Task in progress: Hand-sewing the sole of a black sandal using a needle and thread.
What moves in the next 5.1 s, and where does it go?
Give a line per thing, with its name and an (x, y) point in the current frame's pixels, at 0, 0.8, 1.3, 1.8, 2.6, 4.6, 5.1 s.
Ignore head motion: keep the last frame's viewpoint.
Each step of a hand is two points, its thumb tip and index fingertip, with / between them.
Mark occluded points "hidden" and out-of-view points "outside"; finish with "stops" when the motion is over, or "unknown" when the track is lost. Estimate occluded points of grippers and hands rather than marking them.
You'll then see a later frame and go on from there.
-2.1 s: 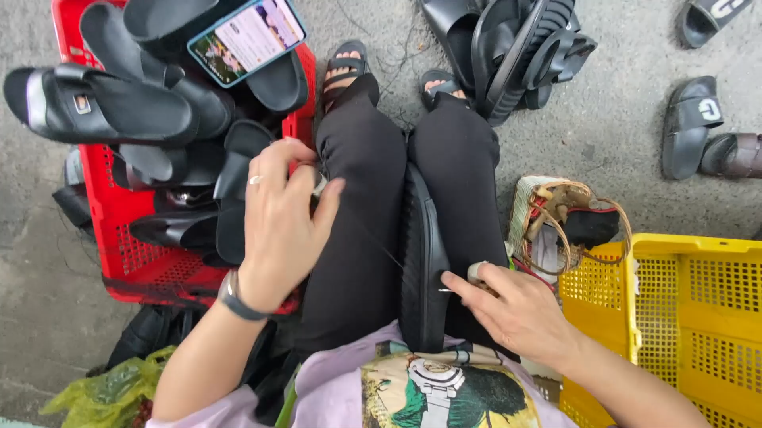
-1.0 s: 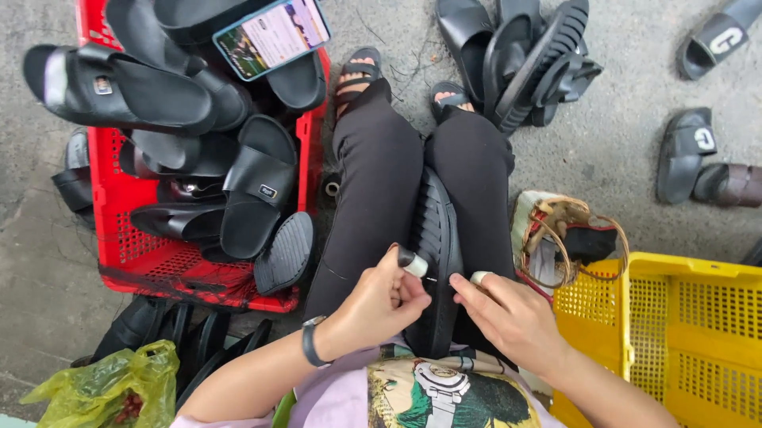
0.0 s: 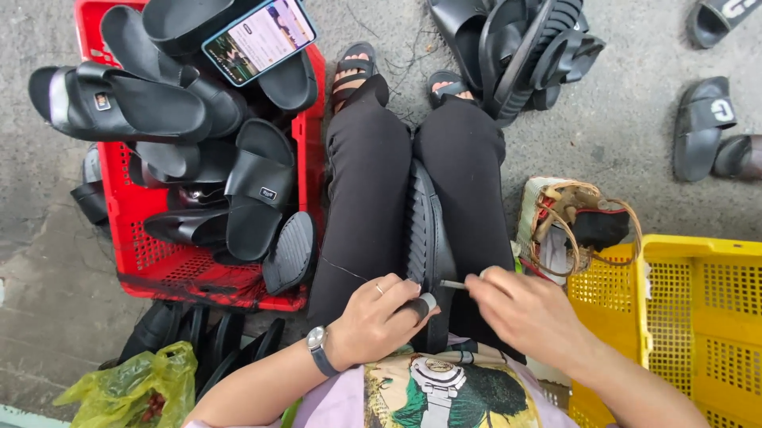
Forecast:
sewing awl needle: (460, 285) (470, 294) (451, 272) (445, 269) (448, 266) hidden hidden
black thread: (348, 270) (338, 245) (333, 230) hidden hidden hidden hidden
left hand: (436, 306)/(408, 313) (402, 189)/(396, 230) (416, 289)/(406, 246) (425, 309)/(383, 308) (376, 272)/(336, 244) unknown
right hand: (481, 295)/(471, 282) (468, 295)/(451, 285) (480, 276)/(445, 262) (453, 283)/(451, 262) (464, 281)/(447, 263) unknown

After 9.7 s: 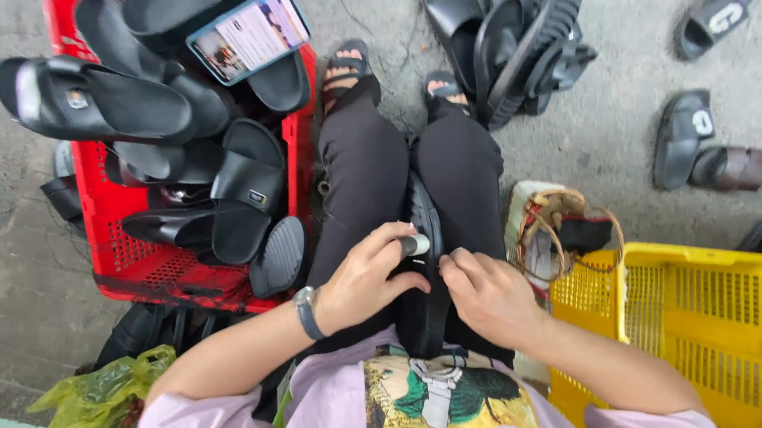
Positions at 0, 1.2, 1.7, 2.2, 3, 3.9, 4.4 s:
black slide sandal: (426, 266) (426, 261) (436, 255) (440, 248) (426, 252) (422, 221) (428, 224)
sewing awl needle: (439, 265) (463, 269) (465, 303) (493, 303) (455, 258) (453, 250) (459, 254)
black thread: (339, 226) hidden (356, 265) hidden hidden (324, 260) (343, 255)
left hand: (429, 283)/(411, 249) (418, 282)/(393, 273) (429, 292)/(413, 311) (415, 271)/(424, 289) (422, 271)/(406, 241) (418, 278)/(407, 256) (447, 262)/(420, 259)
right hand: (456, 271)/(446, 262) (478, 280)/(447, 263) (487, 302)/(472, 304) (481, 298)/(465, 287) (484, 262)/(447, 246) (452, 265)/(448, 242) (542, 255)/(492, 230)

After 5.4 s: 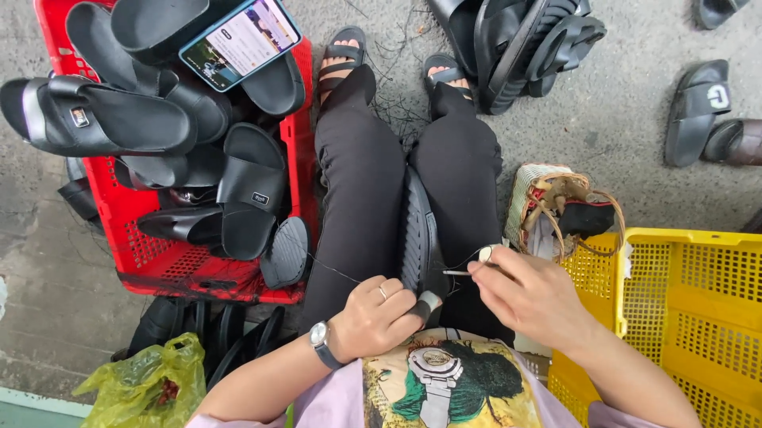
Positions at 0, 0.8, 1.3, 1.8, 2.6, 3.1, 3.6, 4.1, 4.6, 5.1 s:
sewing awl needle: (462, 273) (469, 264) (499, 272) (494, 305) (466, 292) (469, 271) (451, 288) (464, 283) (477, 277) (464, 258)
black thread: (339, 272) (339, 266) (339, 250) (345, 266) (335, 259) (348, 259) (336, 256) (342, 268) (361, 250) (382, 231)
left hand: (428, 299)/(403, 322) (420, 292)/(414, 313) (452, 312)/(430, 280) (438, 355)/(425, 346) (409, 285)/(387, 282) (445, 313)/(427, 314) (421, 291)/(411, 272) (414, 287)/(388, 288) (387, 132)/(420, 164) (357, 202)/(338, 200)
right hand: (482, 277)/(476, 271) (482, 269)/(481, 259) (519, 286)/(516, 284) (476, 306)/(471, 294) (449, 300)/(445, 289) (482, 282)/(474, 272) (469, 293)/(466, 288) unknown

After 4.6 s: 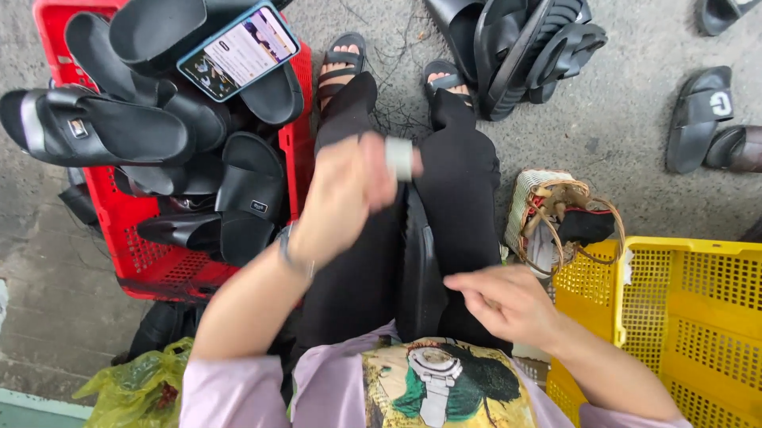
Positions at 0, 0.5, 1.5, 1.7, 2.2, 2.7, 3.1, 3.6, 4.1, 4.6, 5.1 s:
sewing awl needle: (474, 294) (461, 274) (427, 272) (439, 265) (451, 276) (508, 282) (447, 288) (451, 285) (454, 267) (441, 261) (439, 259)
black thread: (357, 265) (378, 246) (325, 257) (323, 264) (316, 282) (337, 272) (331, 276) (357, 249) (388, 218) (325, 223) (330, 243)
left hand: (381, 153)/(415, 184) (353, 217)/(334, 215) (414, 298)/(391, 260) (393, 310)/(373, 304) (409, 284)/(391, 281) (415, 299)/(395, 316) (421, 307)/(393, 321) (410, 293)/(398, 294) (349, 127)/(354, 171) (414, 275)/(393, 247) (405, 302)/(381, 299)
right hand: (468, 283)/(450, 280) (460, 287)/(446, 256) (437, 285)/(432, 275) (448, 290)/(440, 265) (477, 288)/(440, 266) (528, 286)/(503, 285) (473, 294)/(456, 283) (455, 311)/(445, 263) (453, 264)/(438, 255) (472, 268)/(432, 252) (446, 275)/(443, 253)

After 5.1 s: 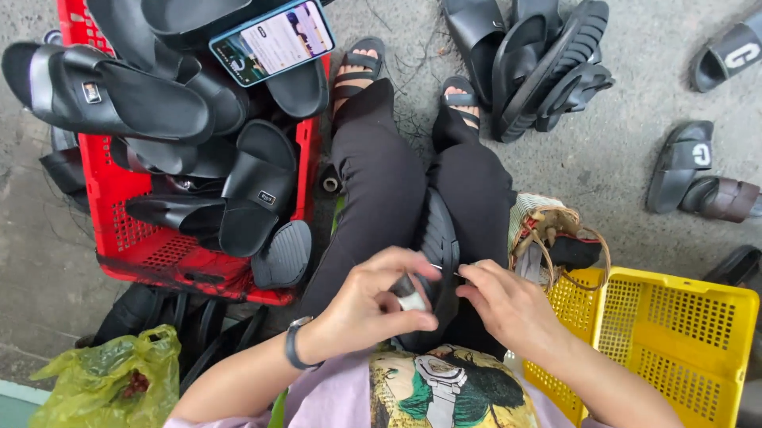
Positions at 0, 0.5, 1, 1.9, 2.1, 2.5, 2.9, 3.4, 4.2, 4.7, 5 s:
black slide sandal: (436, 266) (440, 255) (446, 271) (443, 268) (442, 273) (438, 275) (433, 275) (442, 252) (462, 283) (460, 265) (452, 270)
sewing awl needle: (458, 275) (505, 280) (693, 273) (472, 267) (472, 268) (450, 265) (458, 270) (494, 300) (508, 300) (473, 262) (468, 260)
black thread: (356, 249) (355, 267) (373, 272) (401, 225) (361, 228) (356, 229) (330, 269) (371, 252) (388, 238) (398, 230) (359, 222)
left hand: (434, 314)/(409, 309) (452, 292)/(432, 287) (446, 308)/(420, 320) (360, 172)/(347, 167) (440, 285)/(414, 263) (449, 282)/(419, 257) (426, 286)/(420, 276) (451, 275)/(463, 278) (451, 257)/(456, 277) (353, 156)/(335, 145) (440, 277)/(422, 251)
right hand: (463, 291)/(464, 270) (521, 307)/(485, 280) (635, 300)/(605, 291) (495, 274)/(466, 254) (494, 276)/(458, 260) (470, 275)/(451, 257) (463, 283)/(464, 262) (527, 307)/(494, 286) (493, 289)/(478, 286) (492, 268)/(463, 249) (497, 270)/(461, 252)

